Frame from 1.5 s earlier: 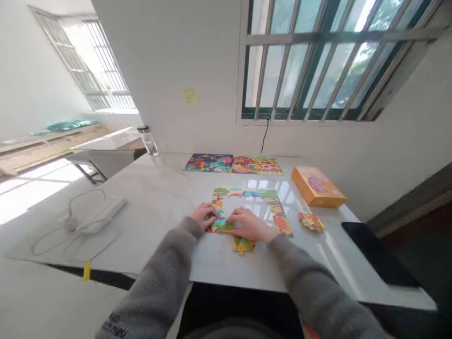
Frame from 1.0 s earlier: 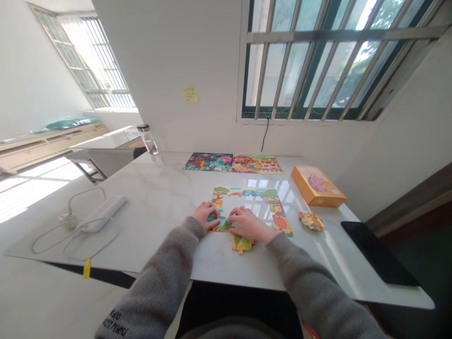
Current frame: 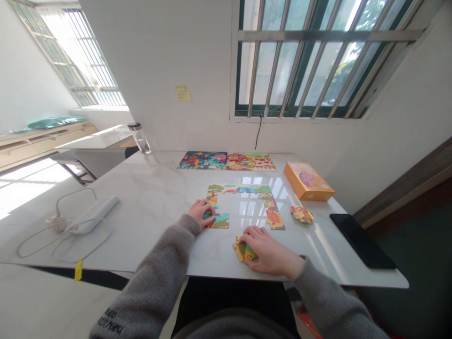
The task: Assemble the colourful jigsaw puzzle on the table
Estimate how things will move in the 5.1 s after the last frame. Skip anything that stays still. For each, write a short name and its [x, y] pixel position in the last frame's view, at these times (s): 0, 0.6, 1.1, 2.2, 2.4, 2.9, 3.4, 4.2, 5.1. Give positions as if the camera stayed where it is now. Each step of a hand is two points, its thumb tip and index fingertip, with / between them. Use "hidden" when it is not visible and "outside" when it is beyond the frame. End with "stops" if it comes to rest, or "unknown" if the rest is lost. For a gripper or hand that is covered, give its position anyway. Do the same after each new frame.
green jigsaw piece: [246, 250] [249, 246] [239, 217] [238, 212] [239, 217] [235, 217] [231, 222] [230, 221] [234, 221]
left hand: [213, 218]/[211, 215] [214, 217]/[212, 214] [229, 223]/[231, 208] [231, 220]/[231, 211] [232, 226]/[234, 213] [230, 224]/[228, 218] [219, 220]/[225, 223] [219, 221]/[227, 222] [228, 228]/[228, 222]
right hand: [249, 262]/[240, 246] [254, 254]/[243, 236] [241, 223]/[238, 211] [245, 207]/[242, 204] [245, 209]/[241, 209] [237, 227]/[234, 210] [237, 228]/[232, 221] [238, 228]/[231, 222] [247, 243]/[245, 234]

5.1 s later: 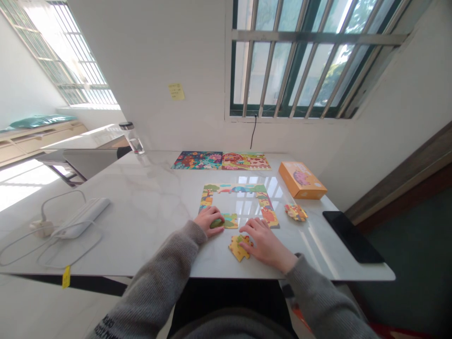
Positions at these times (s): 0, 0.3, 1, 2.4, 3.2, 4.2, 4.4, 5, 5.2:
yellow jigsaw piece: [239, 247] [239, 249] [251, 230] [245, 223] [249, 222] stops
red and yellow striped jigsaw piece: hidden hidden [240, 245] [240, 245] [243, 241] [249, 231] [248, 228] [261, 223] [260, 222]
left hand: [223, 228]/[224, 222] [222, 227]/[223, 222] [224, 223]/[226, 221] [233, 228]/[236, 222] [238, 233]/[237, 232] [242, 238]/[244, 228] [243, 236]/[240, 228] [239, 231]/[244, 228] [239, 232]/[244, 229]
right hand: [242, 243]/[240, 234] [238, 262]/[238, 246] [255, 238]/[248, 227] [245, 243]/[242, 231] [245, 251]/[246, 235] [256, 221]/[250, 215] [250, 236]/[247, 219] [262, 227]/[258, 218] [261, 227]/[256, 218]

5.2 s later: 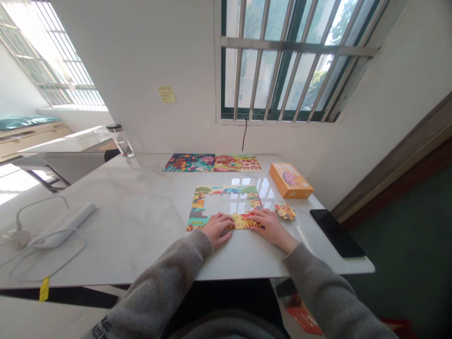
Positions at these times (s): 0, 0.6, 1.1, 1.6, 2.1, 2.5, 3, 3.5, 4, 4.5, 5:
stack of jigsaw pieces: [285, 212] [285, 212] [285, 212] [285, 212] [285, 212] [285, 212] [284, 211] [284, 211] [253, 216] [223, 240] [222, 245]
left hand: [230, 233]/[235, 230] [246, 235]/[252, 225] [244, 229]/[249, 226] [198, 208]/[198, 199] [194, 228]/[194, 207] [194, 228]/[193, 208] [192, 215]/[193, 205] [191, 214]/[194, 206] [196, 215]/[198, 208] [210, 222]/[210, 222] [210, 224]/[210, 224]
right hand: [252, 227]/[247, 218] [260, 222]/[254, 219] [264, 219]/[258, 213] [252, 216]/[248, 207] [245, 214]/[242, 208] [243, 213]/[241, 207] [271, 208]/[271, 198] [279, 210]/[282, 200] [250, 221]/[251, 209] [222, 253]/[219, 237] [225, 258]/[221, 242]

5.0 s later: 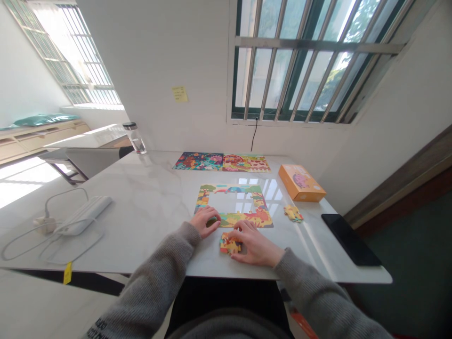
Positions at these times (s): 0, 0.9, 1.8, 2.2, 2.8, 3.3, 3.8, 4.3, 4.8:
orange patterned jigsaw piece: [230, 243] [238, 219] [240, 218] [239, 217] [237, 216] [238, 220] [238, 218] [221, 203] [212, 198]
left hand: [219, 222]/[219, 222] [230, 227]/[229, 210] [233, 221]/[233, 210] [231, 219]/[232, 210] [230, 223]/[229, 210] [225, 227]/[223, 219] [203, 202]/[207, 198] [202, 207]/[207, 202] [201, 207]/[208, 201]
right hand: [234, 256]/[229, 240] [238, 227]/[237, 209] [243, 214]/[239, 206] [243, 212]/[248, 211] [242, 211]/[241, 202] [238, 227]/[237, 215] [238, 223]/[237, 214] [225, 210]/[224, 202] [217, 201]/[216, 197]

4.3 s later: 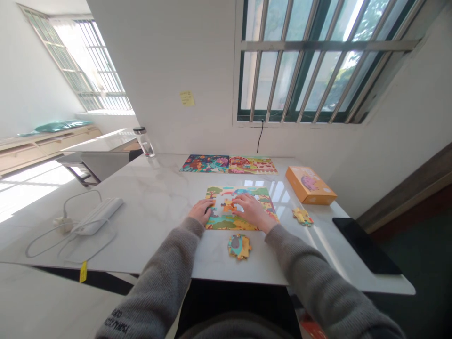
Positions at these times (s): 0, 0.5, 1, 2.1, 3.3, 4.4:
orange patterned jigsaw piece: [229, 205] [219, 200] [219, 200] [221, 199] stops
yellow-orange jigsaw piece: [302, 217] [302, 217] [302, 217] [302, 217] hidden [261, 217]
left hand: [209, 209]/[214, 204] [209, 209]/[216, 204] [214, 211]/[219, 202] [216, 207]/[219, 200] [216, 209]/[217, 208] [232, 220]/[236, 207]
right hand: [233, 212]/[232, 204] [224, 203]/[223, 200] [224, 203]/[220, 200] [228, 204]/[223, 199] [290, 214]/[290, 211] [268, 224]/[264, 212]

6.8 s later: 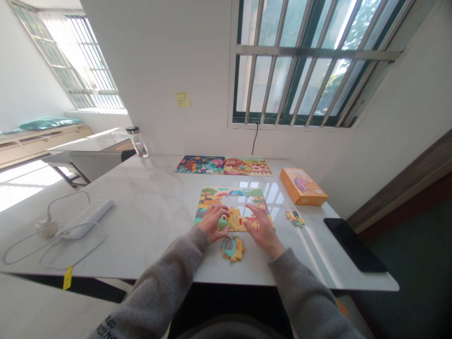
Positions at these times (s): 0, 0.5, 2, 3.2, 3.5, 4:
teal, grey and yellow jigsaw piece: [232, 248] [232, 248] [232, 248] [239, 226] [238, 214] [241, 212]
left hand: [225, 226]/[228, 218] [226, 219]/[229, 215] [238, 219]/[241, 216] [233, 211]/[235, 213] [232, 208]/[233, 207] [238, 210]/[231, 209]
right hand: [247, 220]/[245, 205] [262, 219]/[256, 216] [263, 219]/[257, 217] [247, 235]/[243, 220] [245, 222]/[239, 211] [250, 212]/[248, 201]

